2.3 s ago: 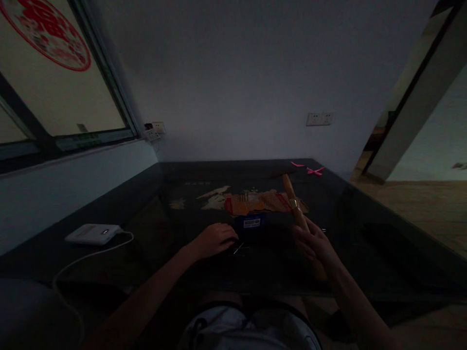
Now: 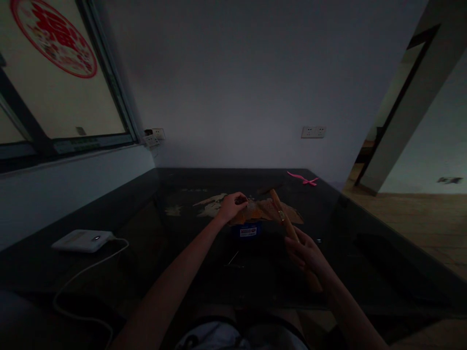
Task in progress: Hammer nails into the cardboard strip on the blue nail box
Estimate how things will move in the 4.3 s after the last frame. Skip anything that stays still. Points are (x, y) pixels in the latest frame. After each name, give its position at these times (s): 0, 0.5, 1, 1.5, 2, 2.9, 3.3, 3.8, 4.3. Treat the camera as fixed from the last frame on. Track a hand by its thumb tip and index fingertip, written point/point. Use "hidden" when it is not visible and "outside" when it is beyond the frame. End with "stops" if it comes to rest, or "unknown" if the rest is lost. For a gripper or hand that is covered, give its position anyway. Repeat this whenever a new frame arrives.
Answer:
wooden-handled hammer: (288, 226) (284, 207) (283, 209) (283, 211) (284, 209) (288, 209) (291, 220) (295, 225) (293, 228)
left hand: (247, 204)/(248, 202) (247, 205)/(247, 203) (247, 206)/(247, 204) (247, 207)/(247, 204) (247, 207)/(247, 204) (247, 207)/(247, 205) (243, 202)/(246, 193) (236, 257)/(235, 254) (230, 249)/(235, 249)
right hand: (285, 237)/(280, 224) (287, 225)/(275, 208) (288, 228)/(275, 209) (288, 228)/(276, 209) (290, 228)/(278, 209) (291, 227)/(282, 210) (293, 236)/(284, 223) (295, 240)/(289, 227) (294, 243)/(285, 228)

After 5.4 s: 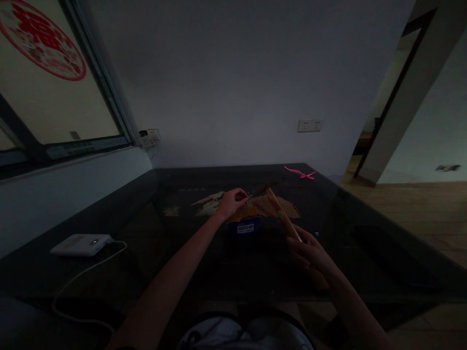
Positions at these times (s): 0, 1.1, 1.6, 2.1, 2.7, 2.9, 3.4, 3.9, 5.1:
wooden-handled hammer: (287, 225) (282, 202) (279, 207) (281, 209) (296, 216) (295, 218) (292, 221) stops
small metal nail: hidden hidden hidden hidden hidden hidden hidden (230, 261) (237, 278)
left hand: (247, 199)/(247, 198) (246, 203)/(246, 201) (246, 204)/(245, 200) (245, 204)/(245, 201) (223, 206)/(225, 204) (225, 244)/(228, 242) (226, 269)/(224, 263) (225, 260)/(223, 259) (220, 250)/(222, 250)
right hand: (287, 238)/(281, 223) (286, 220)/(275, 205) (285, 226)/(275, 208) (286, 227)/(278, 211) (295, 225)/(292, 221) (292, 228)/(292, 226) (289, 229)/(285, 222) (293, 227)/(293, 224) (291, 229)/(286, 219)

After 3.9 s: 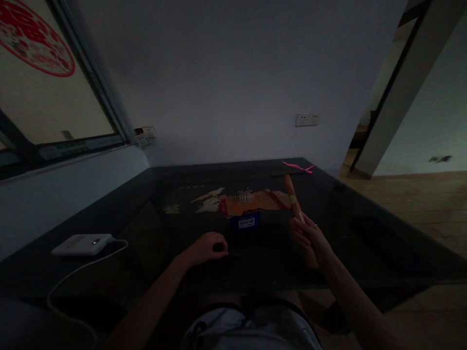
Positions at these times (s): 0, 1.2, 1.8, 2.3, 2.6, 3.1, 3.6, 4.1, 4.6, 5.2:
small metal nail: (233, 255) (240, 270) (239, 271) hidden hidden hidden (245, 188) (249, 195) stops
left hand: (228, 254)/(226, 253) (222, 245)/(224, 244) (234, 262)/(245, 265) (237, 262)/(236, 266) (238, 261)/(245, 260) (243, 247)/(254, 244) (246, 188)/(245, 185) (250, 193)/(249, 193) stops
right hand: (294, 219)/(294, 217) (292, 221)/(287, 212) (292, 221)/(288, 213) (292, 221)/(288, 214) (292, 221)/(289, 215) (291, 221)/(286, 213) (292, 221)/(285, 211) (291, 222)/(285, 212) stops

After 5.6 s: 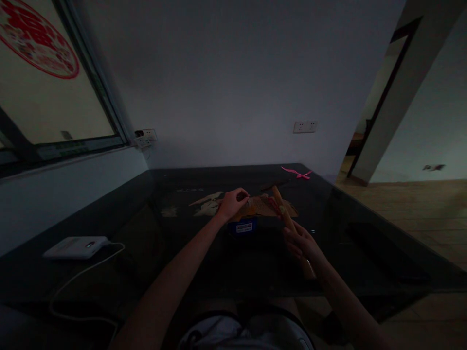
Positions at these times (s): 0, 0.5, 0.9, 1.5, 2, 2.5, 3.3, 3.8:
wooden-handled hammer: (288, 222) (287, 222) (286, 215) (288, 203) (286, 196) (282, 198) (285, 198) (284, 202)
right hand: (285, 229)/(281, 220) (283, 230)/(278, 221) (282, 224)/(277, 213) (284, 217)/(278, 202) (290, 214)/(280, 203) (286, 218)/(277, 209) (287, 216)/(278, 205) (287, 220)/(277, 205)

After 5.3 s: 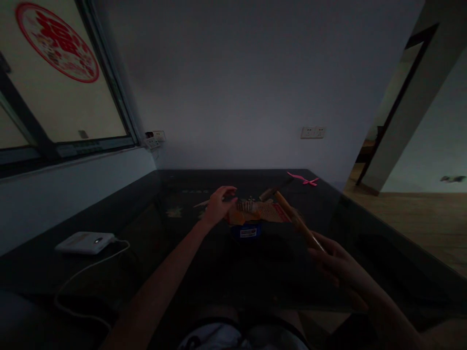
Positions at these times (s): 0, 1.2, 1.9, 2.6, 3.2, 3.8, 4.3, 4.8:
wooden-handled hammer: (304, 229) (305, 249) (304, 248) (303, 248) (303, 249) (302, 249) (302, 219) (292, 214)
small metal nail: hidden hidden (239, 241) (248, 197) (256, 205) (256, 204) (255, 205) (252, 207)
left hand: (236, 200)/(237, 192) (224, 244)/(225, 244) (236, 243)/(237, 240) (246, 196)/(245, 195) (256, 201)/(257, 201) (256, 202)/(256, 201) (255, 205)/(256, 201) (255, 206)/(254, 203)
right hand: (307, 249)/(299, 231) (306, 264)/(297, 245) (305, 264)/(296, 244) (305, 264)/(296, 246) (304, 264)/(295, 247) (304, 264)/(294, 247) (300, 233)/(293, 216) (295, 229)/(283, 213)

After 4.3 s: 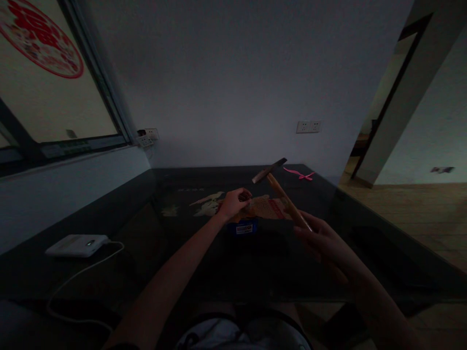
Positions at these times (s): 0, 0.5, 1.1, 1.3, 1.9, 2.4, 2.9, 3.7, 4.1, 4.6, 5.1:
wooden-handled hammer: (296, 214) (286, 210) (289, 204) (287, 207) (286, 209) (286, 208) (287, 207) (292, 210) (293, 211) (278, 213) (278, 212)
left hand: (250, 202)/(251, 198) (250, 203)/(249, 200) (250, 204)/(249, 200) (250, 204)/(249, 201) (250, 204)/(249, 200) (250, 204)/(249, 201) (250, 204)/(249, 201) (250, 205)/(250, 202) (246, 206)/(245, 196) (239, 204)/(240, 201) (238, 204)/(238, 200)
right hand: (294, 229)/(287, 211) (288, 225)/(277, 209) (290, 222)/(279, 208) (288, 224)/(279, 209) (289, 226)/(278, 208) (289, 226)/(278, 209) (289, 225)/(279, 208) (293, 227)/(284, 211) (294, 226)/(285, 210) (280, 229)/(271, 212) (279, 229)/(271, 216)

